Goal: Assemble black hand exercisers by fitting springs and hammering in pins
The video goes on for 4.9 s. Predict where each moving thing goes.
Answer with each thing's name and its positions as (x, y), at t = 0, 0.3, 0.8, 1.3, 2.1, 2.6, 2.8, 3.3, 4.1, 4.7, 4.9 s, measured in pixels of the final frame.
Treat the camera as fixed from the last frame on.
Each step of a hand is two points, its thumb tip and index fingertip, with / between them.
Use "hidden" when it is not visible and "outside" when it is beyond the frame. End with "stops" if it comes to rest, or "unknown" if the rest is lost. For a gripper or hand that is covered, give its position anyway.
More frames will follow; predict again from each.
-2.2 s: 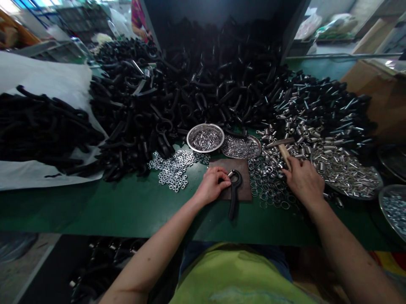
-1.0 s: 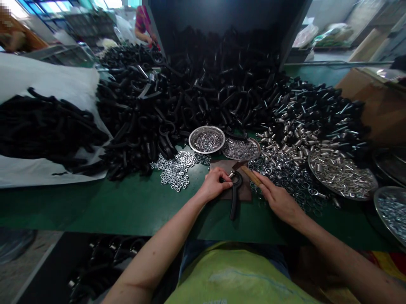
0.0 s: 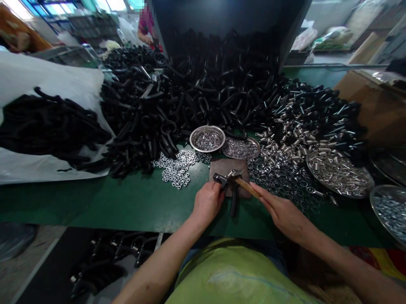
wooden-handled hammer: (251, 190) (250, 193) (266, 167) (295, 159) (302, 176) stops
black hand exerciser: (230, 189) (230, 189) (229, 187) (133, 203) stops
black exerciser lever handle: hidden hidden hidden hidden (228, 167) (166, 179) (178, 180) (190, 172) (205, 196) (225, 193) (230, 193)
steel spring: hidden hidden hidden hidden hidden hidden hidden (260, 133) (228, 187) (231, 185) (235, 182)
left hand: (222, 192)/(222, 191) (221, 192)/(222, 190) (219, 190)/(218, 188) (131, 206)/(125, 207) (220, 165)/(231, 171) (180, 175)/(178, 173) (181, 177)/(183, 175) (183, 175)/(183, 173) (225, 194)/(224, 191) (240, 193)/(233, 195) (247, 200)/(239, 198)
right hand: (265, 202)/(252, 183) (263, 202)/(251, 183) (271, 176)/(264, 161) (291, 167)/(285, 153) (235, 168)/(226, 165) (256, 130)/(257, 134) (259, 133)/(258, 134) (263, 134)/(262, 132) (228, 187)/(228, 181) (232, 185)/(225, 184) (234, 182)/(230, 180)

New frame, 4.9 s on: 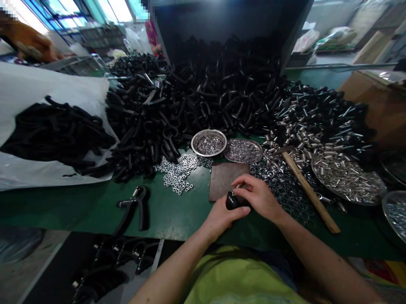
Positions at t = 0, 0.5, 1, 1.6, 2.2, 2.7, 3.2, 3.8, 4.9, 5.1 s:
black exerciser lever handle: (232, 201) (229, 197) (233, 199) (222, 199) (217, 202) (221, 200) (216, 195) (215, 194) (224, 187) (226, 187)
steel spring: (236, 189) (232, 186) (233, 180) (223, 182) (212, 179) (214, 178) (211, 176) (209, 177) (228, 176) (228, 176)
adjusting screw with black knob: hidden hidden hidden hidden (268, 137) (225, 188) (221, 188) (223, 188) hidden hidden
left hand: (248, 209)/(241, 206) (239, 198)/(236, 203) (233, 180)/(239, 195) (223, 184)/(230, 197) (214, 181)/(219, 189) (217, 183)/(220, 185) (216, 182)/(217, 185) (215, 184)/(217, 185) (232, 196)/(225, 181) (233, 196)/(223, 182)
right hand: (235, 190)/(231, 187) (254, 166)/(256, 169) (238, 191)/(231, 183) (268, 143)/(270, 142) (265, 143)/(266, 140) (237, 194)/(226, 191) (229, 192)/(223, 191) (226, 185)/(221, 180) (215, 146)/(216, 148) (214, 147)/(215, 144)

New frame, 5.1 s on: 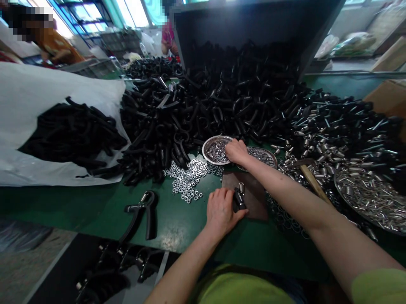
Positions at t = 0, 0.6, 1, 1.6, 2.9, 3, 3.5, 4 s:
wooden-handled hammer: (317, 187) (317, 187) (317, 187) (317, 187) (317, 187) (317, 187) (321, 192) (304, 183)
left hand: (246, 210)/(236, 194) (245, 212)/(235, 194) (244, 213)/(236, 195) (245, 212)/(241, 190) (241, 197)/(239, 186) (245, 202)/(239, 186) (246, 213)/(239, 193) (246, 212)/(235, 194)
right hand: (225, 154)/(227, 151) (230, 153)/(228, 152) (242, 189)/(238, 193) (248, 164)/(246, 162) (245, 192)/(241, 191) (245, 193)/(243, 195) (298, 185)/(298, 175) (303, 190)/(297, 171)

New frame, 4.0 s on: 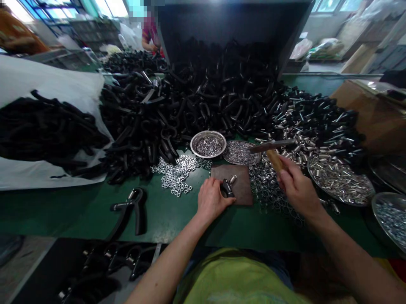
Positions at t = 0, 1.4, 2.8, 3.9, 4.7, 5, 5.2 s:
wooden-handled hammer: (278, 165) (291, 172) stops
black exerciser lever handle: (226, 189) (247, 194) (232, 219) (237, 219) (235, 208) stops
black hooked exerciser handle: hidden hidden (215, 198) (220, 204) (217, 200) stops
steel spring: (233, 180) (240, 170) (229, 185) (234, 194) (230, 184) stops
left hand: (233, 200)/(223, 184) (205, 177)/(213, 168) (235, 202)/(222, 182) (237, 216)/(224, 186) (204, 152)/(202, 150) (205, 152)/(204, 149) (206, 146)/(203, 145)
right hand: (279, 174)/(275, 158) (239, 180)/(240, 179) (240, 196)/(235, 192) (228, 197)/(231, 199) (219, 149)/(220, 149) (211, 149)/(212, 144) (216, 143)/(215, 142)

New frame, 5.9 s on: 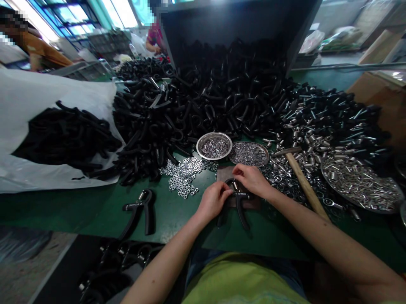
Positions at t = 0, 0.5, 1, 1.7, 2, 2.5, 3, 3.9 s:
wooden-handled hammer: (306, 184) (298, 180) (286, 173) (268, 195) (310, 173) (306, 183) stops
black exerciser lever handle: (241, 211) (243, 212) (242, 211) (241, 211) (225, 207) (226, 200) stops
black hooked exerciser handle: (224, 203) (228, 195) (227, 191) (227, 191) (237, 194) (243, 203) stops
adjusting screw with black knob: (246, 197) (249, 197) (248, 197) (249, 196) (212, 192) hidden hidden hidden
left hand: (231, 191)/(229, 193) (233, 196)/(233, 196) (228, 203)/(236, 192) (228, 204)/(232, 193) (234, 198)/(235, 192) (241, 186)/(242, 178) (241, 155)/(240, 156) (244, 156)/(243, 155)
right hand: (236, 175)/(232, 175) (274, 171)/(274, 163) (286, 173)/(279, 161) (271, 197)/(261, 184) (307, 176)/(304, 162) (247, 156)/(247, 154) (246, 154)/(244, 153) (244, 176)/(243, 176)

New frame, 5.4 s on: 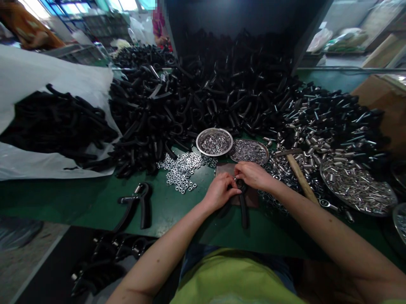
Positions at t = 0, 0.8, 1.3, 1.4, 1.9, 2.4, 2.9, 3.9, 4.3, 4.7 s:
wooden-handled hammer: (304, 182) (304, 182) (304, 182) (304, 182) (304, 182) (304, 182) (304, 182) (300, 175) (281, 177) (258, 191)
black exerciser lever handle: (225, 205) (224, 206) (225, 207) (227, 207) (227, 207) (228, 193) stops
left hand: (242, 191)/(237, 190) (237, 187)/(233, 187) (240, 190)/(236, 190) (241, 190)/(237, 189) (241, 191)/(236, 188) (236, 200)/(239, 187) (231, 202)/(238, 188) stops
right hand: (238, 176)/(237, 177) (237, 176)/(237, 176) (237, 176)/(236, 176) (237, 176)/(236, 176) (238, 176)/(236, 176) (239, 177)/(239, 177) (238, 176)/(237, 177) (296, 172)/(298, 164) (284, 177)/(275, 162) (270, 196)/(254, 177)

